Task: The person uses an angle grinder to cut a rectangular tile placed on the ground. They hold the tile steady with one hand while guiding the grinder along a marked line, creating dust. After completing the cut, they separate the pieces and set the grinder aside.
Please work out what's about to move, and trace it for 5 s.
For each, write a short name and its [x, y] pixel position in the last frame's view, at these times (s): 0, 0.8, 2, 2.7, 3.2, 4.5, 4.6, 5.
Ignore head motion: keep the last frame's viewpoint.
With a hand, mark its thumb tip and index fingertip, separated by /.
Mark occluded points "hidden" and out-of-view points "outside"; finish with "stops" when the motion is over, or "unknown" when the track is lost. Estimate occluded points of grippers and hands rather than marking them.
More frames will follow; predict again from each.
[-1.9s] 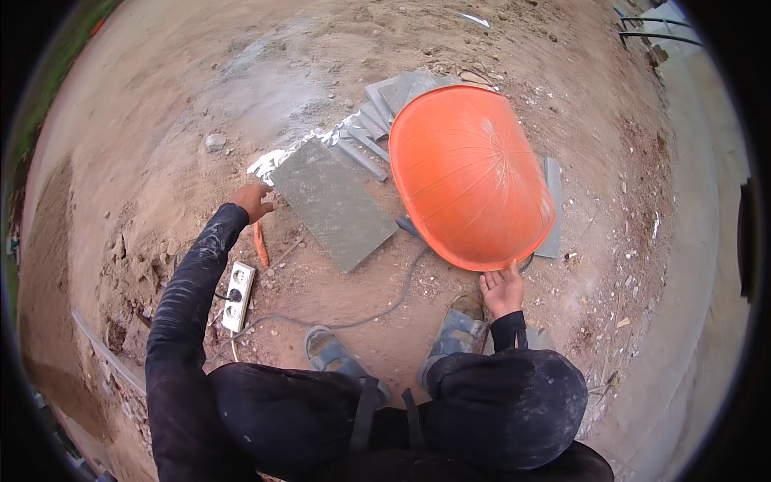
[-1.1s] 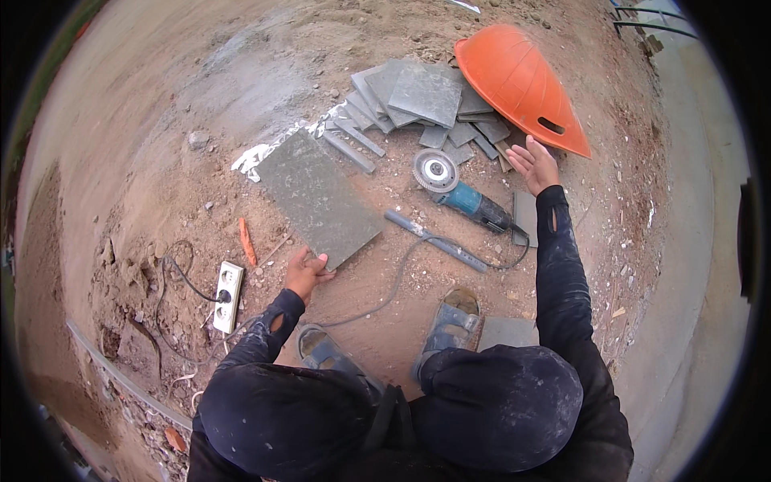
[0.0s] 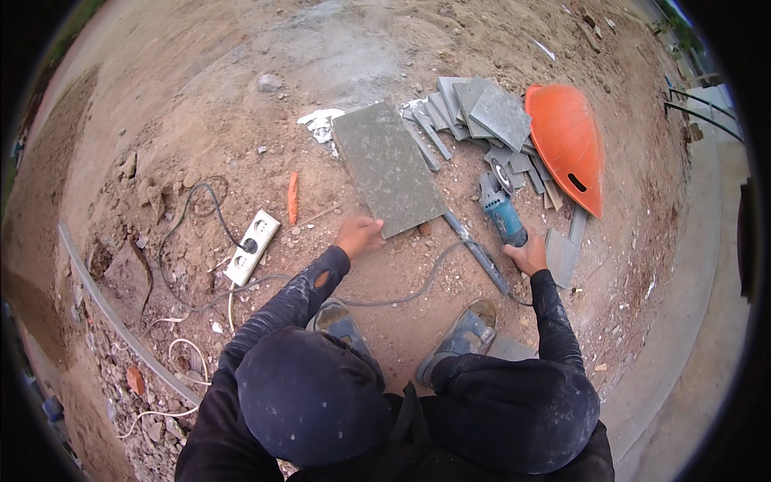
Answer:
teal angle grinder: [502, 211] [501, 150] [467, 97] [364, 112] [372, 108] stops
large gray rectangular tile: [387, 169] [384, 170] [384, 170] [367, 179] [375, 179] stops
left hand: [376, 221]/[374, 228] [465, 250]/[457, 237] [228, 309]/[229, 300] [353, 181]/[327, 167] [361, 186]/[337, 176] [363, 187]/[335, 161] stops
right hand: [506, 247]/[518, 226] [468, 190]/[470, 167] [459, 146]/[465, 130] [359, 150]/[382, 137] [365, 146]/[388, 131] stops

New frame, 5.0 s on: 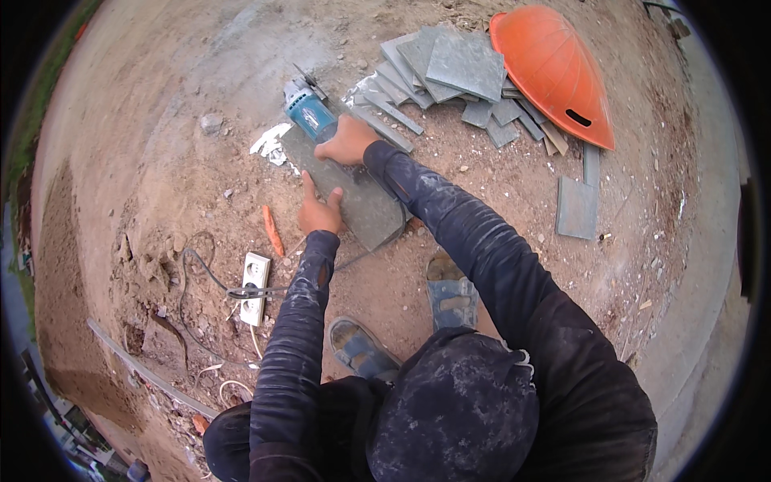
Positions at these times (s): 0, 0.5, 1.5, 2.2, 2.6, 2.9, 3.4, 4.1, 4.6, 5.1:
teal angle grinder: [311, 116] [311, 117] [318, 120] [324, 124] [319, 126] [323, 127] [328, 131] [333, 138] [334, 140] [338, 143]
right hand: [322, 156]/[342, 132] [320, 158]/[343, 133] [327, 163]/[350, 137] [332, 165]/[357, 140] [330, 169]/[354, 142] [334, 171]/[357, 143] [339, 173]/[363, 148] [345, 180]/[369, 154] [345, 186]/[370, 158] [347, 188]/[372, 161]

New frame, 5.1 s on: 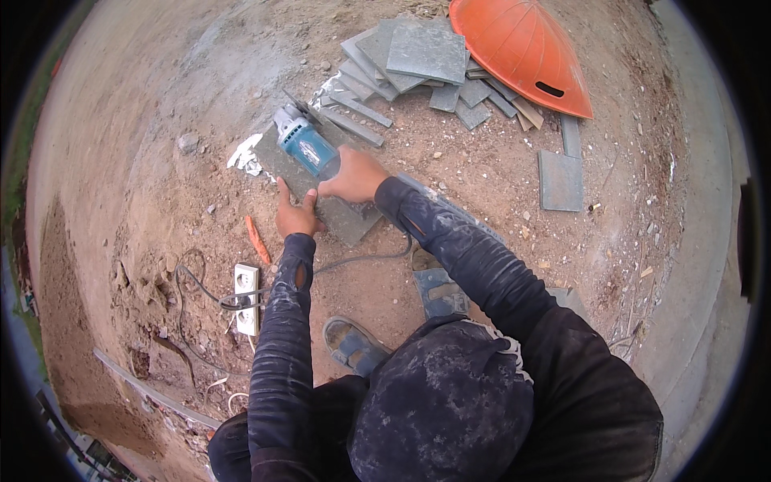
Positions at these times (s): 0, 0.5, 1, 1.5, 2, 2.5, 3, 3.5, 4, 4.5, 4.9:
teal angle grinder: [307, 147] [302, 142] [305, 145] [309, 148] [313, 153] [318, 157] [326, 163] [330, 167] [332, 170] [337, 175] [341, 179]
right hand: [321, 189]/[344, 160] [316, 184]/[340, 156] [316, 189]/[343, 159] [323, 193]/[346, 159] [329, 196]/[352, 157] [335, 202]/[355, 167] [343, 210]/[361, 177] [347, 214]/[366, 181] [350, 216]/[367, 186] [356, 220]/[372, 189] [361, 225]/[376, 193]

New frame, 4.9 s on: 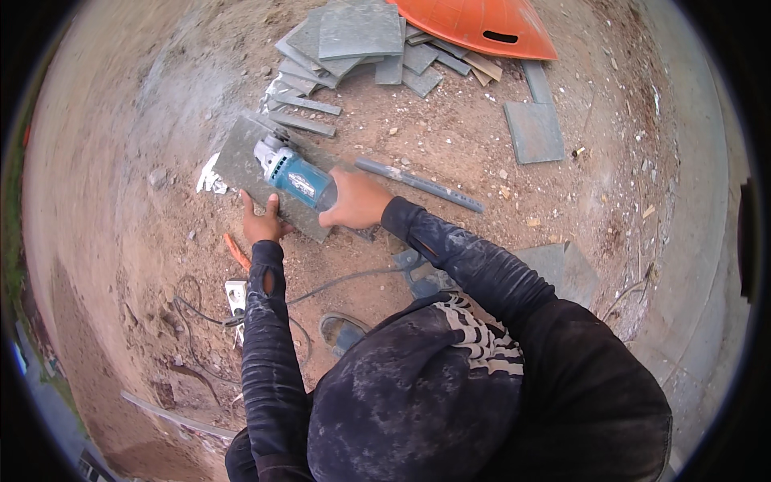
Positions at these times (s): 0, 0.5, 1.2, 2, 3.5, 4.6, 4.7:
teal angle grinder: [299, 178] [305, 183] [313, 188] [325, 195] [349, 208] [360, 214] [360, 214]

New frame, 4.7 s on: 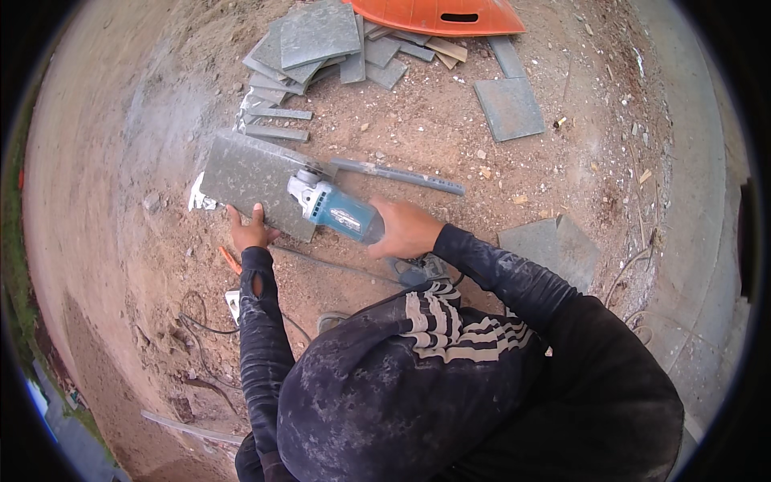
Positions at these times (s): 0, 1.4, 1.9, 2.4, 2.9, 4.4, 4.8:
teal angle grinder: [340, 212] [343, 212] [334, 207] [329, 205] [325, 204] [308, 195] [303, 193]
right hand: [374, 250]/[377, 214] [375, 251]/[381, 215] [369, 245]/[371, 206] [363, 243]/[368, 206] [356, 241]/[365, 207] [342, 231]/[349, 194] [336, 230]/[345, 193]

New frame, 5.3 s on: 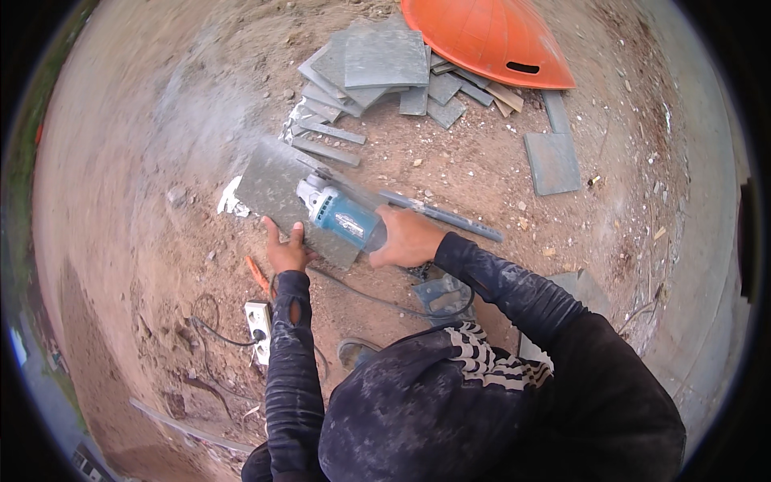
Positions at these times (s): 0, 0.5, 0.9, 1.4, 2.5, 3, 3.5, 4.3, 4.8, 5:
teal angle grinder: [342, 216] [337, 213] [332, 209] [323, 205] [311, 199] [305, 195] [299, 192] [287, 185] [279, 179] [276, 179]
right hand: [375, 262]/[385, 220] [370, 257]/[381, 221] [364, 252]/[375, 216] [357, 248]/[368, 212] [342, 240]/[355, 206] [336, 238]/[348, 201] [330, 233]/[342, 197] [315, 226]/[329, 192] [307, 223]/[322, 188] [304, 220]/[319, 186]

